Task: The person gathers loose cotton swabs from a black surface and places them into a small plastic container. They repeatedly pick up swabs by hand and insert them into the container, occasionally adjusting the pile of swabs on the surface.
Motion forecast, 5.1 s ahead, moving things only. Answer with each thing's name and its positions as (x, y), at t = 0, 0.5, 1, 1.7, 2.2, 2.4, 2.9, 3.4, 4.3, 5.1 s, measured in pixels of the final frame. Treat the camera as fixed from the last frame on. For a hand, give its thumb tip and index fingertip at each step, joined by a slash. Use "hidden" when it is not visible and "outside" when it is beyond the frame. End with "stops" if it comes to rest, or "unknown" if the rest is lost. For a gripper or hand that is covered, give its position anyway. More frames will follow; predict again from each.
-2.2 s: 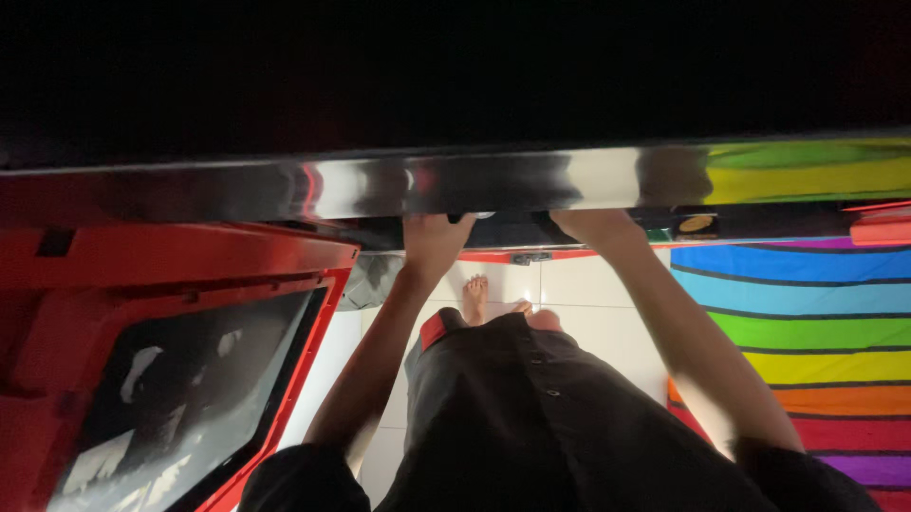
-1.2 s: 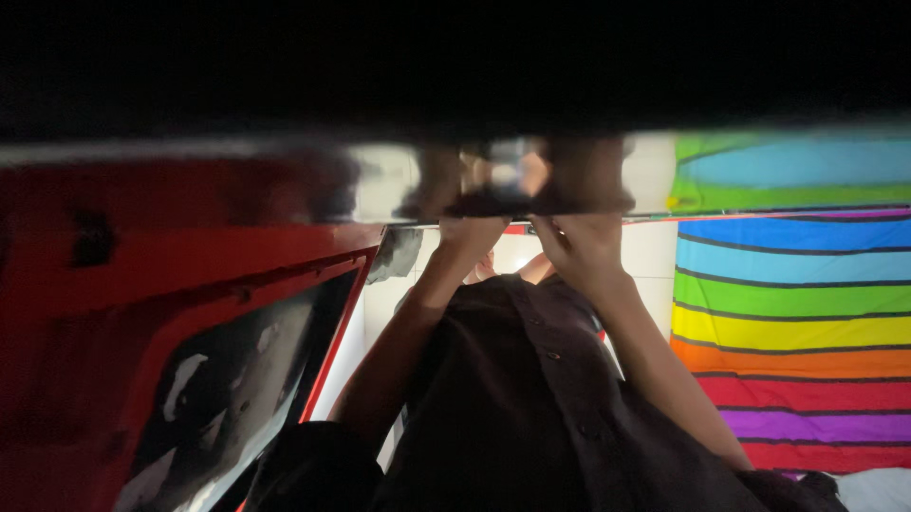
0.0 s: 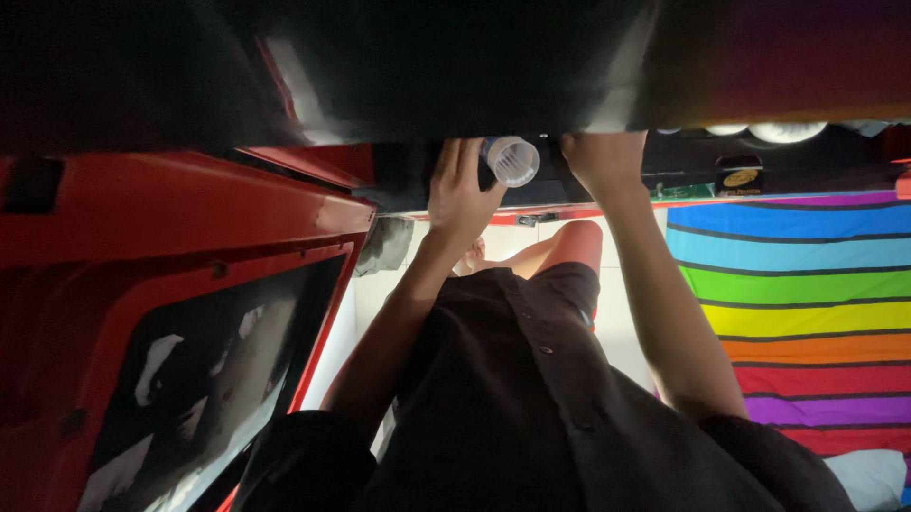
small clear plastic container: (510, 159) (515, 164) (520, 176) (515, 170) (510, 168) (510, 170) (507, 168) (503, 167) (495, 169) (494, 174)
white cotton swab: hidden hidden hidden (565, 136) (565, 117) (584, 111) (595, 130) (524, 200) hidden hidden
white cotton swab: hidden hidden hidden hidden hidden hidden (602, 122) (615, 106) (615, 106) (571, 132)
left hand: (506, 175)/(482, 135) (507, 174)/(481, 141) (510, 188)/(486, 156) (509, 184)/(491, 142) (506, 183)/(488, 141) (506, 185)/(489, 141) (506, 182)/(486, 139) (514, 182)/(483, 141) (504, 178)/(479, 144) (501, 179)/(473, 151)
right hand: (569, 134)/(577, 114) (600, 111)/(609, 108) (556, 197)/(550, 180) (557, 195)/(551, 177) (580, 134)/(586, 134) (594, 134)/(602, 141) (602, 145)/(607, 133) (550, 208)/(549, 196) (606, 113)/(615, 83) (604, 171)/(605, 167)

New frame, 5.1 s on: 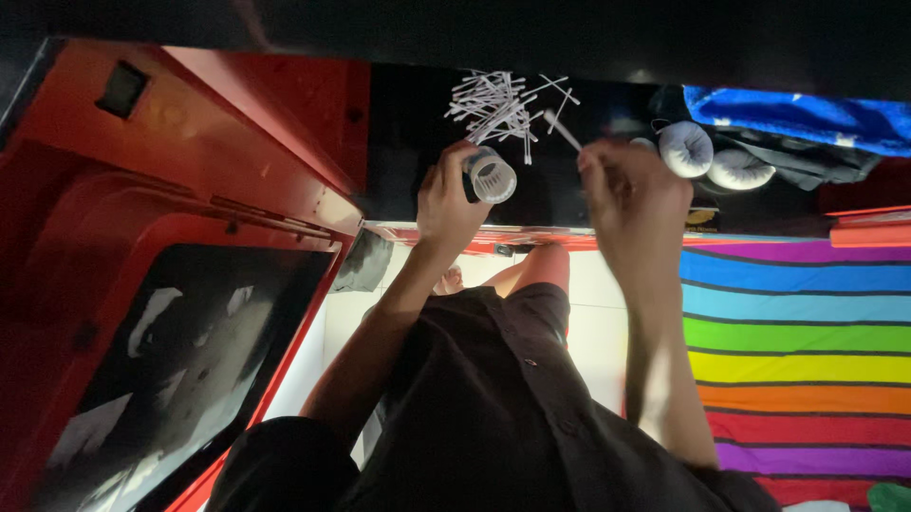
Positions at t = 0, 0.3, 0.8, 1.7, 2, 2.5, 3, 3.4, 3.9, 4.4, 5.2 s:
white cotton swab: (564, 132) (501, 191) hidden hidden hidden hidden hidden hidden hidden hidden hidden
white cotton swab: (559, 110) (559, 110) (559, 110) (545, 130) (559, 123) (521, 178) hidden hidden hidden hidden hidden
white cotton swab: hidden hidden hidden hidden hidden hidden hidden hidden hidden (544, 132) (487, 179)
right hand: (591, 168)/(593, 164) (517, 206)/(519, 195) (515, 189)/(506, 168) (560, 133)/(562, 130) (587, 131)/(590, 122) (532, 188)/(531, 178) (533, 197)/(522, 176) (531, 205)/(517, 176) (546, 145)/(569, 120) (558, 141)/(563, 143) (498, 190)/(498, 179)

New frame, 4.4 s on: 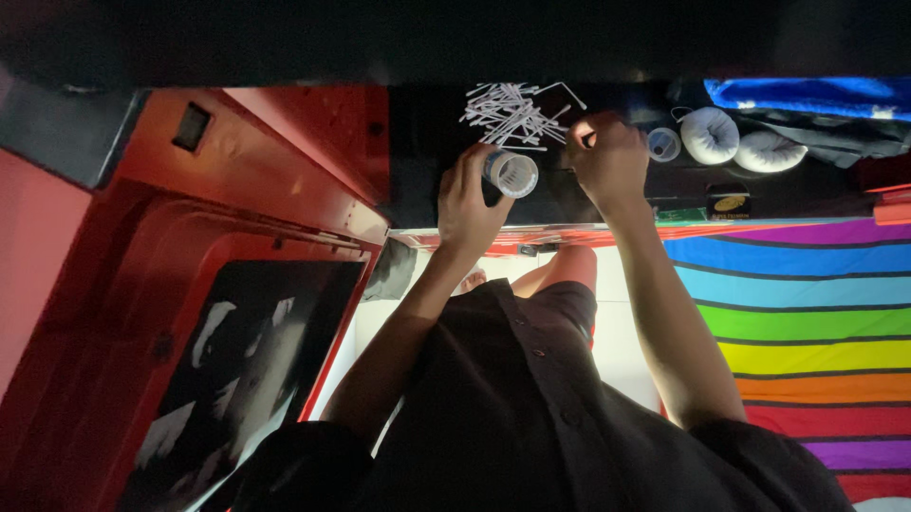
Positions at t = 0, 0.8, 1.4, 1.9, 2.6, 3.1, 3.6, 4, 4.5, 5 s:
white cotton swab: (557, 127) (498, 177) (490, 174) hidden hidden hidden hidden hidden hidden hidden
white cotton swab: hidden (550, 137) (550, 137) (550, 137) (550, 137) (554, 147) (561, 130) (555, 125) (543, 121) (557, 108)
white cotton swab: hidden hidden hidden hidden hidden hidden (570, 124) (569, 112) (540, 154) (540, 154)
right hand: (571, 134)/(577, 136) (510, 188)/(510, 177) (497, 188)/(495, 176) (489, 194)/(485, 171) (556, 145)/(568, 118) (561, 156)/(568, 148) (590, 139)/(596, 137) (598, 133)/(601, 132) (574, 136)/(579, 133) (584, 127)/(588, 125)

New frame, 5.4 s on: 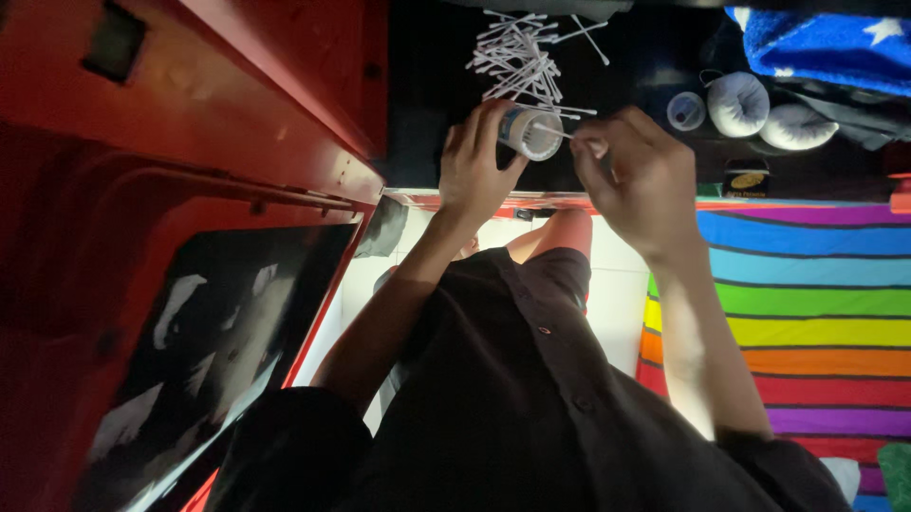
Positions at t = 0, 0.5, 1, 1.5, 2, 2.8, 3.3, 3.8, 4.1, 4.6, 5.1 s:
white cotton swab: (574, 110) (574, 110) (574, 110) (580, 111) (614, 61) hidden hidden hidden hidden hidden hidden
white cotton swab: hidden hidden hidden hidden hidden hidden hidden hidden hidden (556, 114) (588, 77)
right hand: (583, 146)/(585, 141) (563, 139)/(564, 121) (617, 91)/(606, 69) (581, 116)/(584, 112) (632, 94)/(633, 77) (530, 148)/(527, 128) (556, 126)/(536, 108) (524, 160)/(517, 136) (529, 162)/(524, 131) (559, 123)/(562, 112) (613, 93)/(612, 81)

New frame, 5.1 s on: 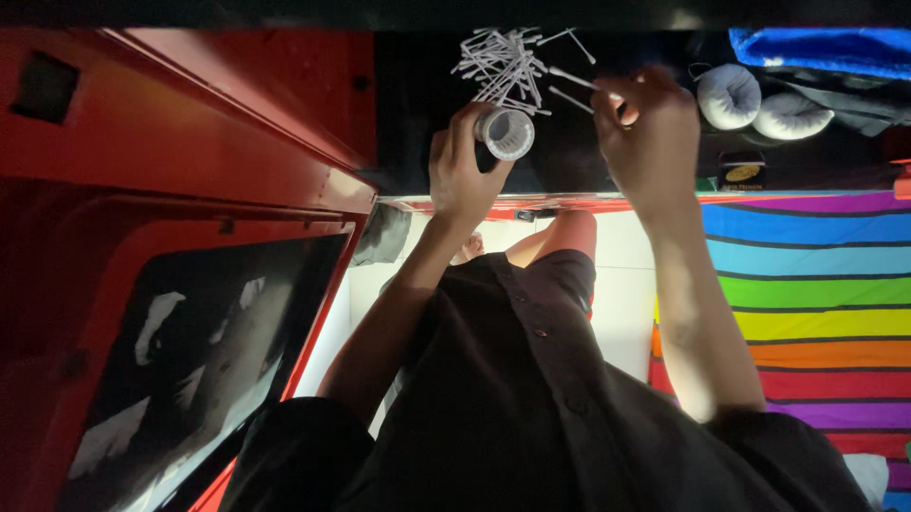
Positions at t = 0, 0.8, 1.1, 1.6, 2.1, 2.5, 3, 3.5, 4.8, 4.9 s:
white cotton swab: (572, 77) (520, 135) hidden hidden hidden hidden hidden hidden hidden hidden
white cotton swab: (572, 100) (597, 63) (597, 63) (573, 64) (520, 140) (537, 135) (514, 137) hidden hidden hidden
white cotton swab: (582, 47) (582, 47) (582, 47) (582, 47) (582, 47) (582, 47) (582, 47) (582, 47) (587, 33) (597, 19)
left hand: (512, 150)/(488, 109) (517, 152)/(489, 110) (515, 148)/(490, 107) (516, 142)/(486, 101) (520, 146)/(484, 101) (519, 149)/(489, 105) (517, 150)/(488, 105) (515, 152)/(488, 106) (509, 136)/(477, 100) (508, 131)/(480, 92)
right hand: (598, 92)/(597, 80) (559, 145)/(551, 126) (595, 84)/(610, 54) (596, 93)/(596, 86) (536, 151)/(540, 142) (551, 146)/(554, 137) (535, 164)/(528, 139) (571, 129)/(548, 111) (589, 32)/(593, 38) (591, 35)/(598, 41)

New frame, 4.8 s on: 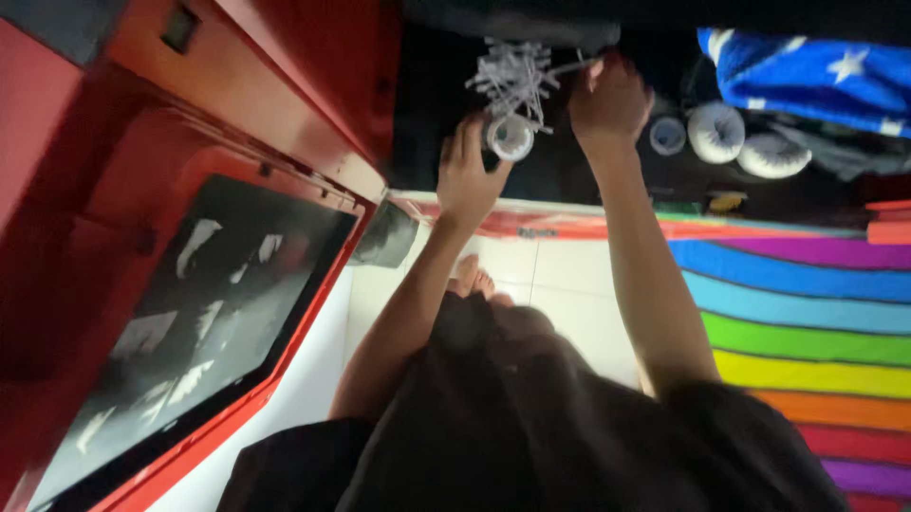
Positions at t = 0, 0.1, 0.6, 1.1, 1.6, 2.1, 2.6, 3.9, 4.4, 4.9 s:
white cotton swab: (582, 58) (585, 42) (508, 149) hidden hidden hidden hidden hidden hidden hidden
white cotton swab: hidden hidden hidden hidden hidden hidden hidden hidden (560, 120) (569, 141)
right hand: (589, 64)/(594, 70) (589, 64)/(595, 70) (519, 162)/(512, 149) (530, 174)/(517, 158) (575, 141)/(564, 129) (551, 114)/(551, 110) (579, 149)/(590, 135) (577, 118)/(576, 96) (573, 118)/(576, 120) (586, 159)/(590, 151)

